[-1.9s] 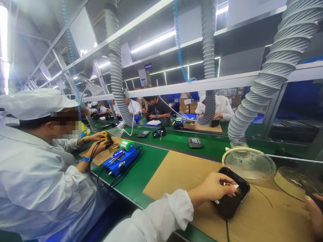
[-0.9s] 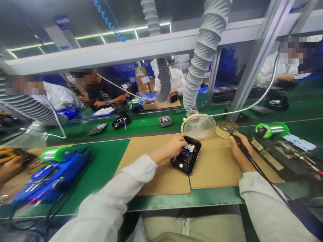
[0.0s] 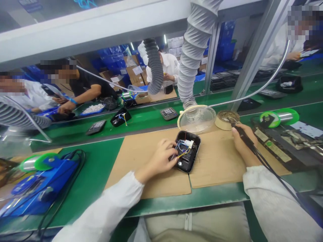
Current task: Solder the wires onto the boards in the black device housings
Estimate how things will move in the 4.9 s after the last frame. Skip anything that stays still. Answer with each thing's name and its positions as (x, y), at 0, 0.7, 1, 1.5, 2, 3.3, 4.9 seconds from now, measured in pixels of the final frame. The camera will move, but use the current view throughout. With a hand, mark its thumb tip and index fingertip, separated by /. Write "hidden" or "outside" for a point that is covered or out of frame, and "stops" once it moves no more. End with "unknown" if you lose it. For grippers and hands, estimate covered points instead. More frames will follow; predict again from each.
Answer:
black device housing with wires: (185, 152) (194, 155) (206, 159) (205, 163) (204, 161) (205, 160) hidden
black soldering iron: (244, 137) (244, 137) (244, 138) (243, 138) (242, 138) (242, 140) (247, 144)
left hand: (179, 156)/(179, 154) (184, 160)/(180, 154) (194, 162)/(186, 156) (198, 181)/(199, 182) (206, 186)/(214, 180) (205, 183)/(213, 179) unknown

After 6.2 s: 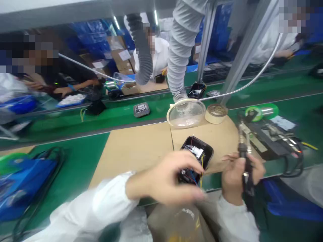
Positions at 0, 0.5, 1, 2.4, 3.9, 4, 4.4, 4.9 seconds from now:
black device housing with wires: (195, 159) (193, 163) (191, 162) (183, 152) (184, 145) (184, 144) (184, 144) (182, 141)
black soldering iron: (245, 165) (234, 171) (218, 168) hidden (206, 145) (206, 145) (215, 151) (213, 131)
left hand: (205, 194)/(205, 177) (196, 163)/(193, 165) (201, 163)/(191, 163) (173, 144)/(175, 144) (184, 141)/(183, 144) (180, 141)/(179, 143) (178, 133)/(173, 139) (172, 135)/(171, 139)
right hand: (241, 158)/(249, 153) (225, 158)/(230, 154) (210, 158)/(214, 153) unknown

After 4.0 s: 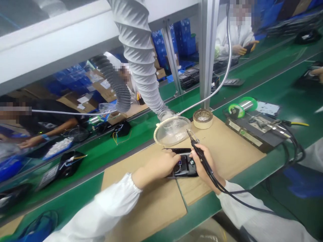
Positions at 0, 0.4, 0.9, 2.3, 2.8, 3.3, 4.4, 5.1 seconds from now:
black soldering iron: (201, 157) (212, 163) (201, 144) (206, 162) (207, 162) (203, 158) (198, 151) (199, 153)
left hand: (175, 161)/(175, 164) (170, 154)/(168, 161) (165, 158)/(165, 162) (164, 160)/(166, 164) (164, 159)/(166, 164) (165, 160)/(166, 166) (165, 160)/(164, 165) (165, 157)/(165, 163)
right hand: (193, 153)/(196, 145) (198, 157)/(199, 148) (198, 148)/(196, 142) (200, 167)/(196, 160) (201, 166)/(196, 162) (196, 163)/(194, 156) (195, 154)/(191, 151) (194, 155)/(191, 152)

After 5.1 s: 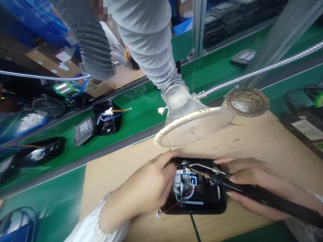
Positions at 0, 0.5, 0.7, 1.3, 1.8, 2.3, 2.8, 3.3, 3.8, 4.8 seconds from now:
black device housing with wires: (193, 186) (194, 185) (193, 186) (195, 190) (196, 180) (194, 187) (202, 208) (201, 203) (198, 194) (193, 187)
black soldering iron: (250, 192) (253, 191) (253, 191) (264, 193) (258, 177) (261, 182) (271, 187) (269, 186) (304, 223) (278, 209)
left hand: (174, 173)/(172, 181) (173, 169)/(175, 176) (174, 168)/(177, 173) (148, 193)/(143, 195) (141, 192)/(146, 188) unknown
right hand: (233, 186)/(231, 185) (235, 185)/(234, 185) (235, 185)/(234, 186) (235, 181)/(237, 180) (229, 175)/(228, 167) (229, 181)/(229, 172) (234, 185)/(233, 175) (240, 192)/(240, 177) (264, 203)/(264, 196) (257, 200)/(260, 199)

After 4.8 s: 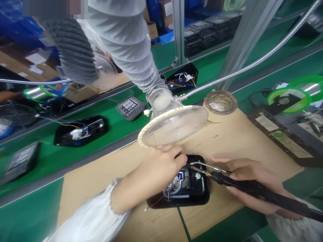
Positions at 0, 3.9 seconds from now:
black soldering iron: (245, 187) (255, 175)
right hand: (231, 183)/(231, 181) (244, 168)/(245, 158)

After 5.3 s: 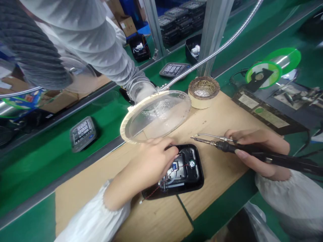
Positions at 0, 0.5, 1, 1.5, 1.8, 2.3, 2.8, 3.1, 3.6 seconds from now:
black soldering iron: (252, 152) (236, 161) (233, 161) (236, 159) (237, 159) (237, 158) (247, 156) (274, 119) (245, 114)
right hand: (237, 148)/(242, 145) (221, 161)/(218, 159) (219, 163)/(217, 160) (224, 160)/(224, 158) (223, 159)/(223, 156) (225, 158)/(225, 156) (232, 157)/(234, 153) (251, 112)/(262, 101) (231, 106)/(231, 101)

